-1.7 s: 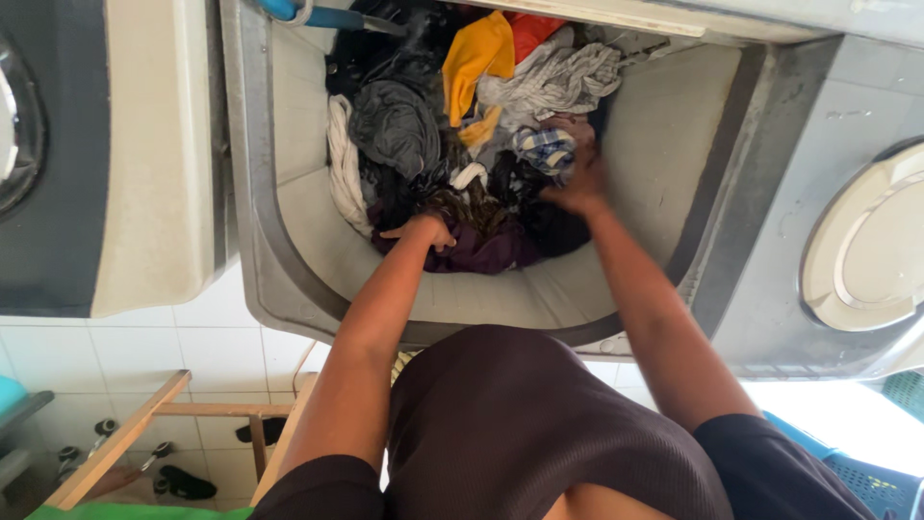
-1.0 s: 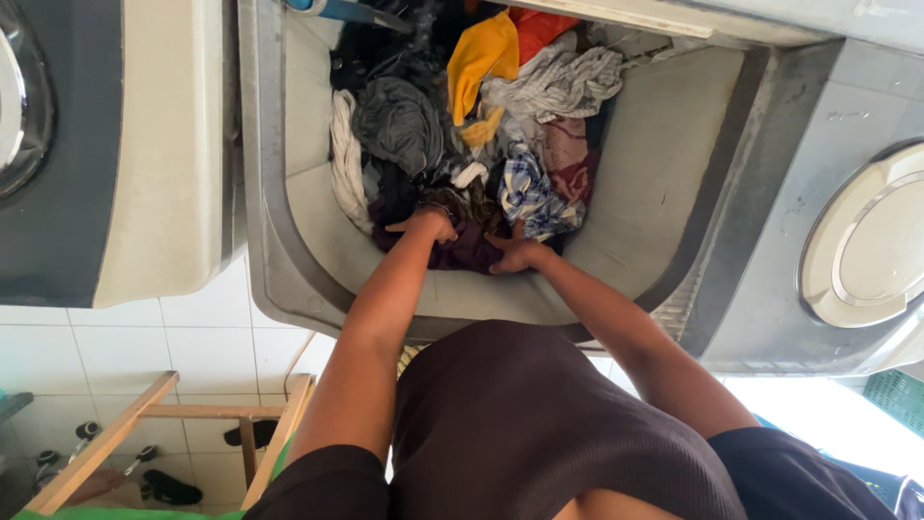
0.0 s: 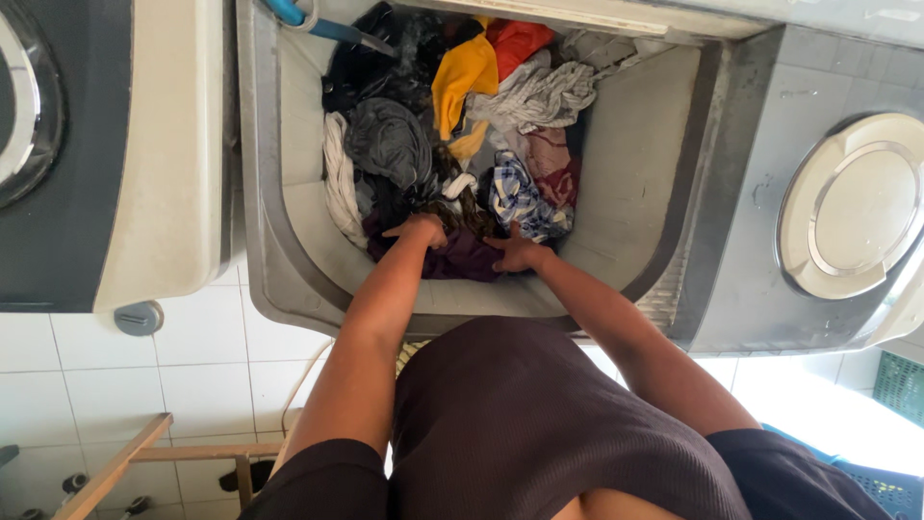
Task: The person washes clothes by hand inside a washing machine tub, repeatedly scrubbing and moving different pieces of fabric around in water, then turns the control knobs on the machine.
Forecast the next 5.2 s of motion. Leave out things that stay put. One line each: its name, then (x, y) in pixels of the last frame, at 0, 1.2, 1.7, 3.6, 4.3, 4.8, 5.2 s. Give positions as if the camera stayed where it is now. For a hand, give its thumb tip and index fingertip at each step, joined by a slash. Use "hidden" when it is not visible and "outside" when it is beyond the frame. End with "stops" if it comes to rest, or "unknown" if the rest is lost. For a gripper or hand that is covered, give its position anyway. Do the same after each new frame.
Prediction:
blue and white plaid cloth: (523, 196) (523, 196) (523, 196) (520, 167) (530, 174) (530, 157) (535, 158)
dark purple garment with white stripes: (459, 256) (458, 256) (459, 255) (476, 243) (445, 246) (452, 241) (474, 241)
maroon and pink patterned cloth: (552, 165) (552, 165) (552, 165) (552, 165) (552, 165) (548, 144) (546, 146)
olive brown patterned garment: (462, 214) (460, 214) (457, 213) (440, 212) (454, 217) (451, 202) (451, 202)
left hand: (440, 246)/(435, 243) (432, 244)/(433, 236) (432, 247)/(433, 240) (444, 252)/(441, 247) (430, 195)/(428, 187) (395, 204)/(390, 169) (461, 276)/(441, 238)
right hand: (495, 269)/(487, 238) (494, 270)/(488, 237) (492, 270)/(484, 237) (513, 200)/(508, 199) (434, 281)/(429, 267) (527, 188)/(521, 175) (542, 155)/(547, 115)

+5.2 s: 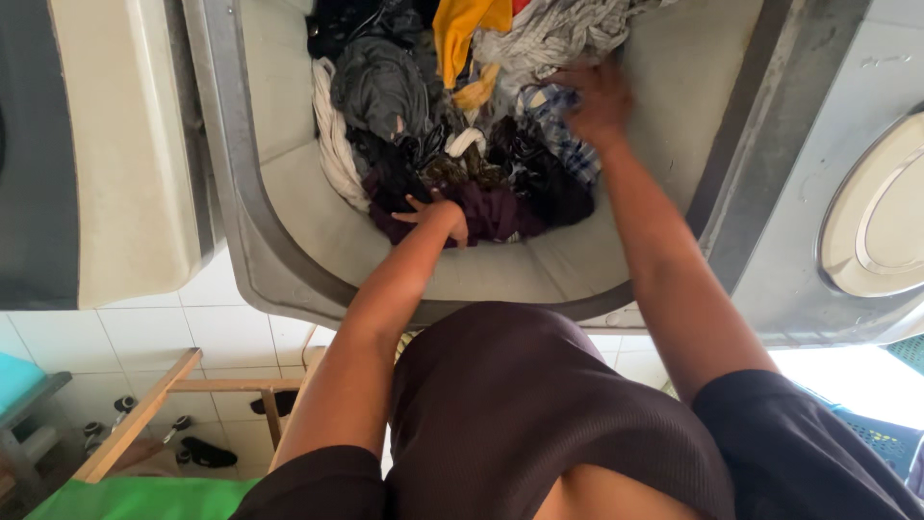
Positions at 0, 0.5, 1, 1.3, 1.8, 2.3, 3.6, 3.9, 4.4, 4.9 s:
blue and white plaid cloth: (559, 123) (536, 158) (563, 120) (557, 122) (506, 174) (521, 112) (518, 131) (559, 116) (517, 146) (514, 124)
dark purple garment with white stripes: (484, 214) (487, 222) (485, 232) (485, 231) (462, 226) (478, 225) (476, 221) (477, 214) (460, 225) (462, 219)
maroon and pink patterned cloth: (574, 105) (567, 123) (567, 123) (567, 123) (567, 123) (572, 108) (569, 119) stops
olive brown patterned garment: (462, 172) (469, 204) (464, 185) (464, 185) (465, 184) (467, 183) (458, 175) (462, 170) (450, 173) (458, 167)
left hand: (468, 253)/(449, 206) (476, 192)/(473, 168) (474, 253)/(458, 236) (469, 248)/(463, 250) (457, 170)/(458, 145) (438, 244)/(428, 211) (451, 215)/(458, 182) (464, 252)/(450, 222) (432, 168)/(432, 143) (385, 152)/(389, 100)
right hand: (568, 114)/(578, 65) (445, 257)/(430, 243) (575, 105)/(580, 83) (552, 123)/(585, 63) (444, 259)/(424, 245) (533, 140)/(529, 132) (487, 179)/(482, 171) (571, 99)/(583, 73) (470, 220)/(471, 183) (509, 170)/(494, 155)

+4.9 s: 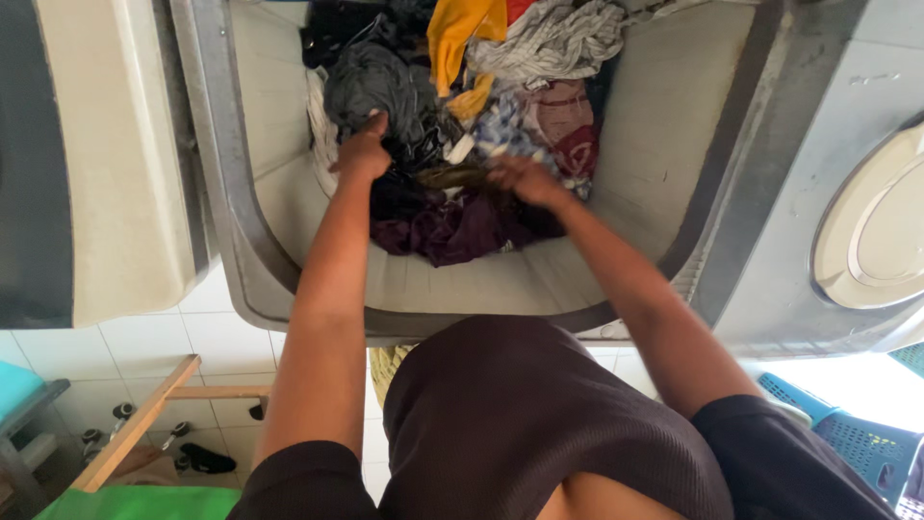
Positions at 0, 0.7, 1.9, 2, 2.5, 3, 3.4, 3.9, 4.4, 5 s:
blue and white plaid cloth: (510, 134) (524, 155) (549, 119) (549, 122) (511, 173) (569, 119) (522, 152) (522, 155) (563, 123) (520, 165)
dark purple garment with white stripes: (459, 228) (467, 238) (485, 228) (482, 231) (450, 238) (476, 231) (464, 234) (471, 235) (482, 233) (450, 238)
maroon and pink patterned cloth: (564, 126) (564, 126) (578, 107) (580, 105) (571, 122) stops
olive brown patterned garment: (455, 178) (453, 182) (463, 184) (463, 184) (463, 184) (463, 184) (471, 185) (445, 192) (486, 183) (452, 195)
left hand: (382, 163)/(386, 112) (453, 241)/(447, 219) (471, 255)/(457, 251) (475, 234)/(460, 218) (445, 210)/(450, 178) (450, 238)/(439, 229) (456, 199)/(443, 198) (453, 226)/(452, 202) (449, 259)/(437, 233) (438, 229)/(437, 190)
right hand: (505, 179)/(491, 164) (479, 217)/(481, 172) (543, 137)/(572, 85) (507, 179)/(539, 126) (460, 246)/(442, 225) (589, 97)/(606, 60) (494, 200)/(490, 168) (475, 200)/(468, 188) (588, 83)/(620, 39) (470, 245)/(453, 210)

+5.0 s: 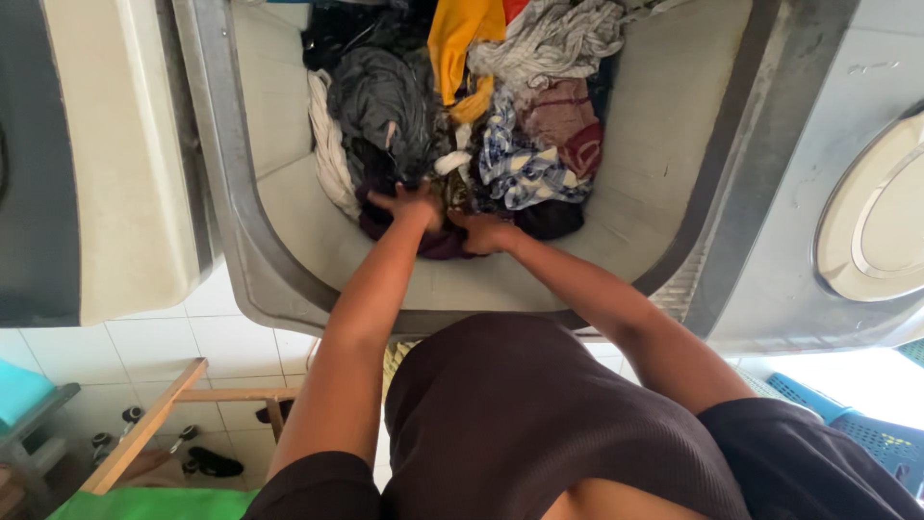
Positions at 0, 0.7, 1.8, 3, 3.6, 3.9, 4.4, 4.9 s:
blue and white plaid cloth: (520, 163) (531, 115) (534, 109) (553, 117) (511, 159) (509, 141) (544, 121) (509, 164)
dark purple garment with white stripes: (450, 238) (470, 237) (468, 233) (471, 236) (447, 239) (461, 238) stops
maroon and pink patterned cloth: (563, 124) (563, 124) (564, 86) hidden (556, 125) stops
olive brown patterned garment: (452, 195) (457, 203) (460, 198) (467, 204) (437, 206) (450, 204) stops
left hand: (439, 229)/(437, 191) (424, 251)/(416, 236) (433, 237)/(425, 199) (433, 248)/(424, 228) (422, 198)/(426, 159) (414, 190)/(417, 151) (413, 189)/(395, 132) (435, 243)/(429, 204)
right hand: (471, 245)/(453, 210) (518, 151)/(520, 145) (554, 130)/(568, 87) (583, 98)/(607, 45) (461, 245)/(447, 205) (497, 182)/(479, 169) (556, 131)/(581, 77) (462, 232)/(454, 202)

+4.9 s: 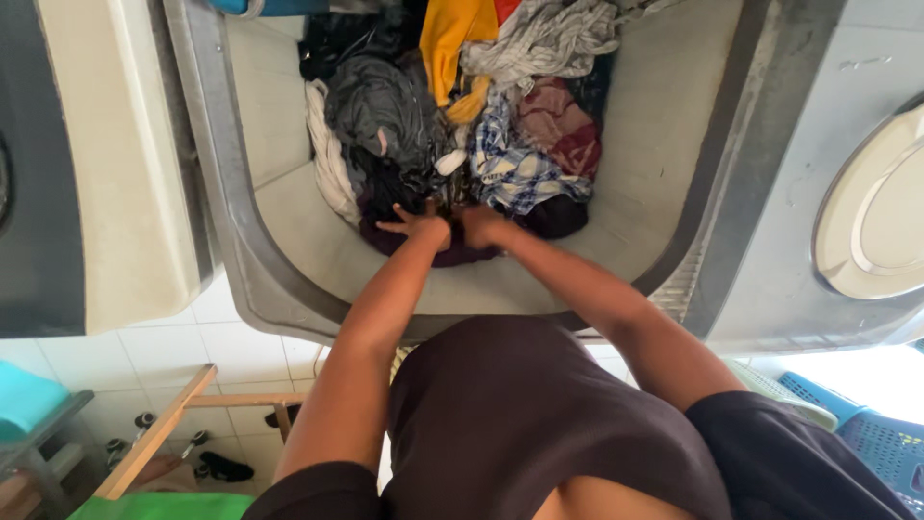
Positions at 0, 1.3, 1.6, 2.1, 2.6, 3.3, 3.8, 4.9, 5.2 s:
blue and white plaid cloth: (514, 166) (514, 166) (504, 149) (521, 134) (508, 171) (546, 125) (510, 173) (495, 145) (498, 182)
dark purple garment with white stripes: (459, 246) (472, 244) (470, 247) (468, 248) (459, 250) (479, 246) (468, 246) stops
maroon and pink patterned cloth: (559, 127) (559, 127) (551, 135) (560, 124) (557, 135) (568, 100) (561, 131) (548, 136) (541, 146)
olive brown patterned garment: (452, 214) (467, 223) (463, 209) (468, 210) (444, 219) (476, 206) (460, 212) (453, 216) (445, 222)
left hand: (437, 251)/(430, 212) (441, 228)/(458, 200) (432, 251)/(429, 251) (454, 220)/(448, 217) (430, 238)/(442, 210) (448, 245)/(444, 228) (440, 210)/(454, 176) (438, 215)/(437, 201) (429, 221)/(435, 184)
right hand: (464, 240)/(455, 210) (443, 267)/(439, 256) (520, 161)/(521, 158) (512, 179)/(533, 131) (460, 227)/(451, 219) (537, 154)/(561, 107) (455, 258)/(447, 241) (508, 192)/(500, 161) (437, 278)/(418, 272)

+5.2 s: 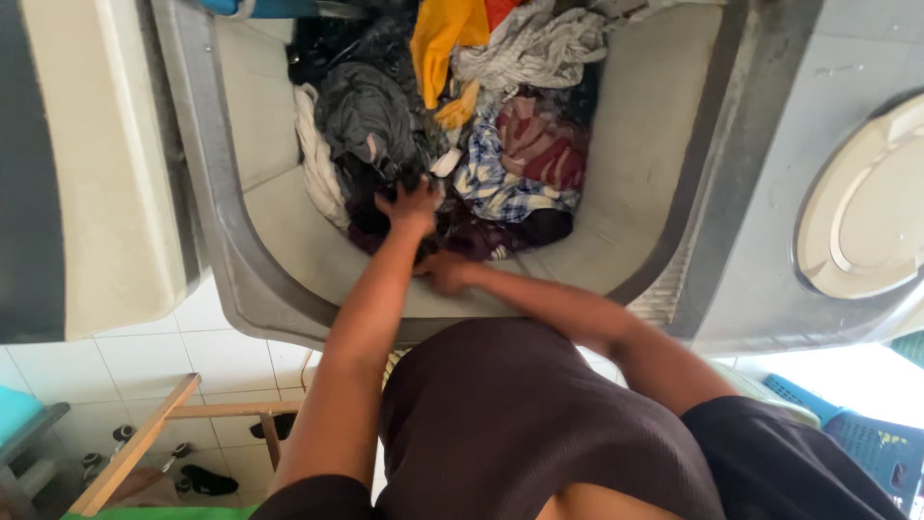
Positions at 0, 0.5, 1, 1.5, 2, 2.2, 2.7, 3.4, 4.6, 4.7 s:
blue and white plaid cloth: (498, 179) (498, 133) (544, 138) (512, 176) (503, 158) (540, 140) (499, 154) (509, 172) (503, 174) (501, 168)
dark purple garment with white stripes: (469, 240) (477, 231) (492, 220) (473, 233) (472, 228) (482, 225) (476, 230) (463, 231) stops
maroon and pink patterned cloth: (543, 143) (550, 134) (551, 106) (540, 138) (542, 137) (555, 85) (535, 133) (545, 143) stops
olive brown patterned garment: (445, 220) (452, 213) (451, 228) (436, 232) (436, 232) (444, 220) (460, 195) hidden (452, 212) (451, 205)
left hand: (428, 218)/(434, 181) (420, 247)/(416, 232) (426, 229)/(423, 223) (406, 167)/(411, 129) (413, 183)/(404, 123) (455, 225)/(467, 180) (443, 254)/(442, 236) (434, 237)/(432, 224) (425, 231)/(441, 215) (425, 229)/(443, 218)
right hand: (435, 276)/(416, 269) (514, 180)/(500, 166) (574, 103)/(591, 66) (483, 228)/(470, 194) (520, 159)/(509, 147) (572, 108)/(565, 85) (508, 189)/(509, 143) (484, 212)/(478, 201) (490, 240)/(464, 213) (490, 218)/(478, 200)

